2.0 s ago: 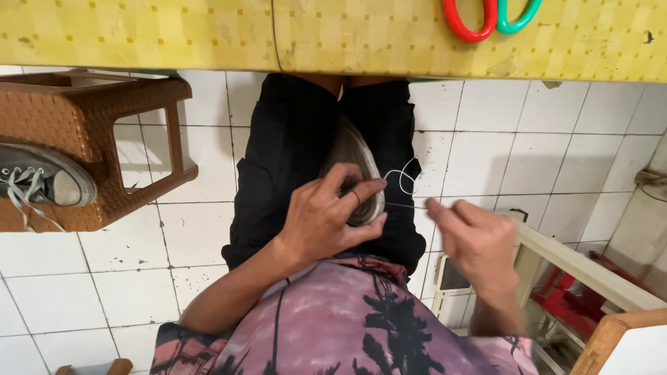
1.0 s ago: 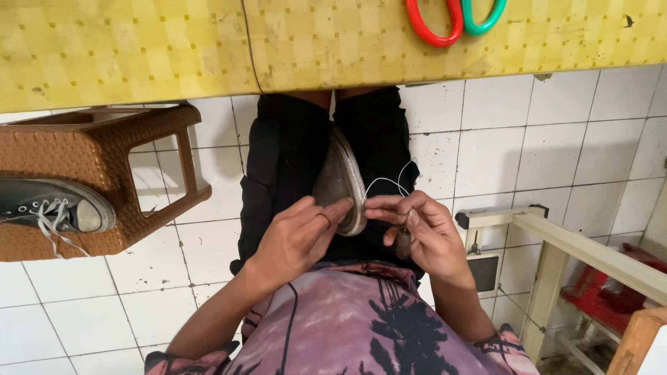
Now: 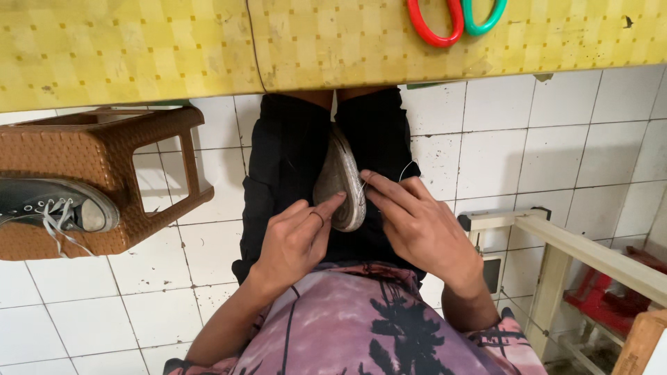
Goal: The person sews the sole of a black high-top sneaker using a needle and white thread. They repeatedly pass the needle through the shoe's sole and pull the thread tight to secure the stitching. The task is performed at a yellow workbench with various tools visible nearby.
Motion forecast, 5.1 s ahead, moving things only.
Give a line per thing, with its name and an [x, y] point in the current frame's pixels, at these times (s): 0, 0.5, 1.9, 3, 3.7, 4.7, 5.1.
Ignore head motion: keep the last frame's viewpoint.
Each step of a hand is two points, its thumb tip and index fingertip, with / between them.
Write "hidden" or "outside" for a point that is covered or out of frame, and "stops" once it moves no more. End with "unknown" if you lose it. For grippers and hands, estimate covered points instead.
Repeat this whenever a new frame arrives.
sewing awl needle with dark handle: [465, 216] [498, 187] hidden hidden hidden [384, 221] [379, 219]
white thread: [401, 174] [401, 187] [406, 182] [396, 176] [386, 168] [375, 165] [375, 165]
left hand: [328, 210]/[342, 202] [323, 210]/[308, 236] [255, 206]/[274, 227] [330, 209]/[329, 222] [352, 221]/[336, 211] [350, 222]/[339, 217] [355, 220]/[347, 219]
right hand: [388, 210]/[369, 197] [487, 174]/[488, 157] [351, 228]/[371, 199] [337, 218]/[362, 214] [392, 207]/[381, 190] [368, 220]/[355, 216] [373, 217]/[365, 220]

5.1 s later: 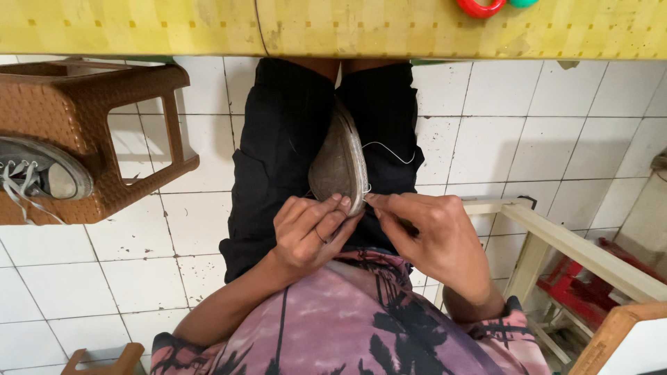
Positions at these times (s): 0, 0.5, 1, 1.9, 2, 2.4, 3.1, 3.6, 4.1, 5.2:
black sneaker with grey-brown sole: [340, 162] [341, 159] [340, 156] [350, 161] [342, 160] [338, 160] [343, 162] [354, 155] [352, 163] [348, 159]
sewing awl needle with dark handle: [388, 211] [404, 206] [403, 196] [408, 199] [404, 201] [384, 206] [411, 198] [429, 193] [412, 223] [406, 227]
white thread: [388, 149] [388, 149] [388, 149] [383, 163] [378, 164] [384, 161] [387, 159] [397, 158] [394, 152] [398, 150]
left hand: [359, 209]/[351, 208] [363, 207]/[360, 211] [364, 200]/[363, 210] [339, 221]/[336, 223] [348, 230]/[347, 237] [354, 203]/[363, 203] [365, 214]/[363, 206] [390, 208]/[355, 204] [325, 161]/[329, 202] [332, 192]/[341, 192]
right hand: [380, 208]/[371, 212] [388, 198]/[362, 188] [378, 191]/[361, 185] [394, 200]/[390, 198] [393, 202]/[389, 199] [389, 203]/[386, 203] [398, 196]/[389, 201] [441, 197]/[430, 197] [431, 197]/[424, 201] [404, 196]/[397, 201]

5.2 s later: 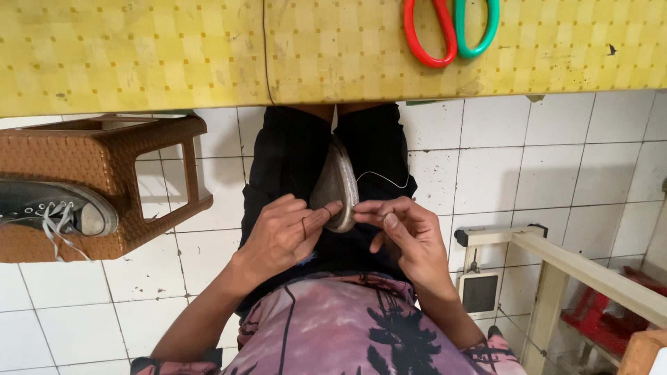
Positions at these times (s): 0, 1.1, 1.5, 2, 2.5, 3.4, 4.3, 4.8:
sewing awl needle with dark handle: [392, 245] [446, 217] hidden hidden hidden hidden hidden hidden
white thread: [380, 177] [402, 187] [383, 183] [397, 188] [388, 191] [403, 190] [387, 180] [372, 194]
left hand: [323, 214]/[332, 214] [319, 208]/[323, 207] [319, 208]/[321, 206] [300, 200]/[304, 204] [228, 192]/[245, 213] [337, 215]/[336, 214] [320, 212]/[327, 215] [348, 224]/[336, 210]
right hand: [388, 216]/[383, 221] [424, 198]/[435, 166] [410, 188]/[408, 175] [329, 224]/[362, 223] [333, 229]/[359, 236] [332, 228]/[353, 220] [328, 223]/[355, 225] [398, 207]/[389, 184]

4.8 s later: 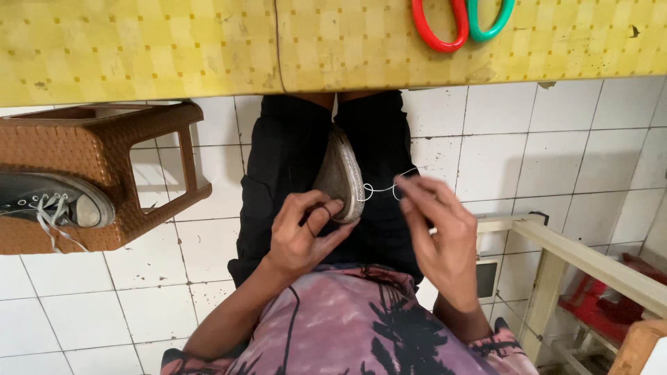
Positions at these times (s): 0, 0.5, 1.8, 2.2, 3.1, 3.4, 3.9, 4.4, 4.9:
black sneaker with grey-brown sole: [340, 175] [340, 176] [344, 167] [347, 167] [354, 176] [348, 173] [346, 176] [352, 177] [357, 176]
sewing awl needle with dark handle: hidden [395, 231] [401, 208] [407, 207] [411, 207] hidden hidden hidden [440, 211]
white thread: [379, 190] [389, 179] [389, 179] [389, 179] [387, 184] [381, 191] [392, 189] [397, 195] [397, 195]
left hand: [352, 217]/[340, 203] [350, 216]/[343, 207] [366, 211]/[365, 209] [372, 206]/[367, 212] [340, 203]/[332, 205] [360, 222]/[356, 225] [352, 221]/[358, 218] [386, 230]/[369, 221] [390, 218]/[355, 220]
right hand: [405, 202]/[396, 177] [371, 221]/[359, 213] [380, 199]/[366, 198] [385, 201]/[367, 190] [392, 201]/[387, 197] [394, 207]/[392, 208] [393, 203]/[389, 215] [398, 207]/[385, 209] [455, 210]/[440, 211]

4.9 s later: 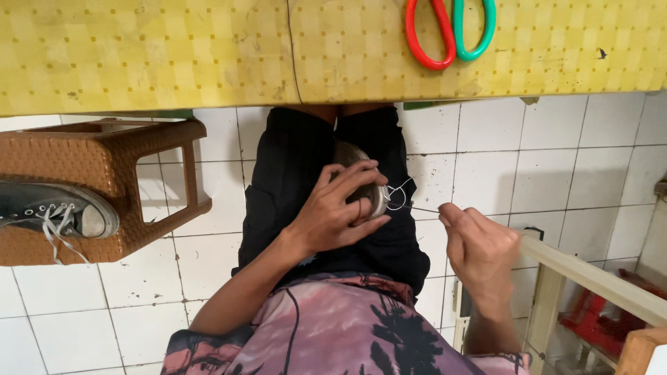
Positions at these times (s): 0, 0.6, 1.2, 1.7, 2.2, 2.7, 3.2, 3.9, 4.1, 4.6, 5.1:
black sneaker with grey-brown sole: [360, 179] [354, 181] [353, 179] [347, 180] [347, 181] [345, 179] [349, 180] [351, 179] [346, 180] [355, 176] [349, 175]
sewing awl needle with dark handle: [438, 213] [397, 246] [398, 237] [396, 240] [433, 222] [467, 205] [499, 190] hidden hidden hidden hidden
left hand: [391, 218]/[358, 221] [343, 198]/[353, 203] [366, 212]/[360, 208] [347, 215]/[347, 217] [333, 203]/[346, 196] [330, 202]/[341, 200] [340, 207]/[338, 202] [283, 185]/[256, 207] [258, 185]/[258, 202] [360, 211]/[357, 199] [350, 210]/[352, 203]
right hand: [452, 211]/[438, 213] [410, 226]/[404, 230] [411, 214]/[408, 220] [396, 215]/[388, 224] [380, 253]/[374, 219] [382, 225]/[364, 200] [483, 177]/[491, 161] [353, 206]/[382, 214] [347, 212]/[374, 225] [356, 218]/[382, 206] [349, 217]/[383, 230]

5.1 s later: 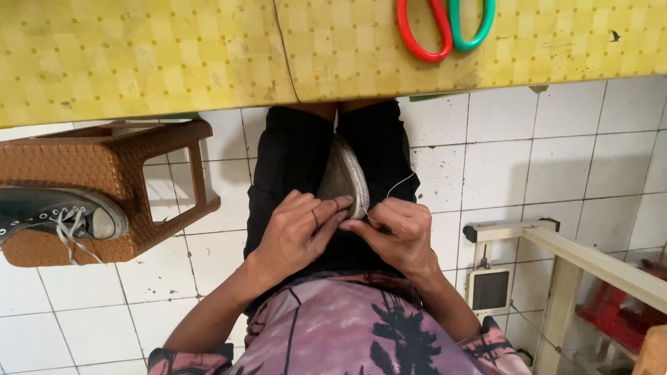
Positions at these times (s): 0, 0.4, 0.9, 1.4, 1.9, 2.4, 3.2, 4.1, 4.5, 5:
black sneaker with grey-brown sole: [344, 177] [340, 175] [347, 180] [343, 163] [342, 165] [340, 163] [345, 163] [344, 163] [345, 162] [357, 168]
sewing awl needle with dark handle: hidden hidden [409, 210] [381, 210] [393, 208] [390, 203] [397, 207] [403, 191] [403, 188] [408, 197]
white thread: [394, 187] [390, 186] [387, 194] [382, 174] [382, 174] [382, 174] [382, 174] hidden hidden [390, 167]
left hand: [345, 213]/[347, 206] [330, 209]/[343, 202] [355, 227]/[344, 203] [352, 193]/[337, 179] [349, 194]/[337, 180] [351, 194]/[339, 184] [361, 194]/[357, 191] [365, 187]/[362, 196] [366, 190]/[361, 195] [341, 194]/[340, 196]
right hand: [345, 220]/[381, 233] [339, 214]/[369, 220] [373, 218]/[386, 202] [375, 208]/[366, 193] [371, 192]/[360, 184] [373, 192]/[359, 186] [385, 196]/[369, 193] [379, 186]/[366, 178] [384, 186]/[375, 170] [398, 194]/[391, 192]

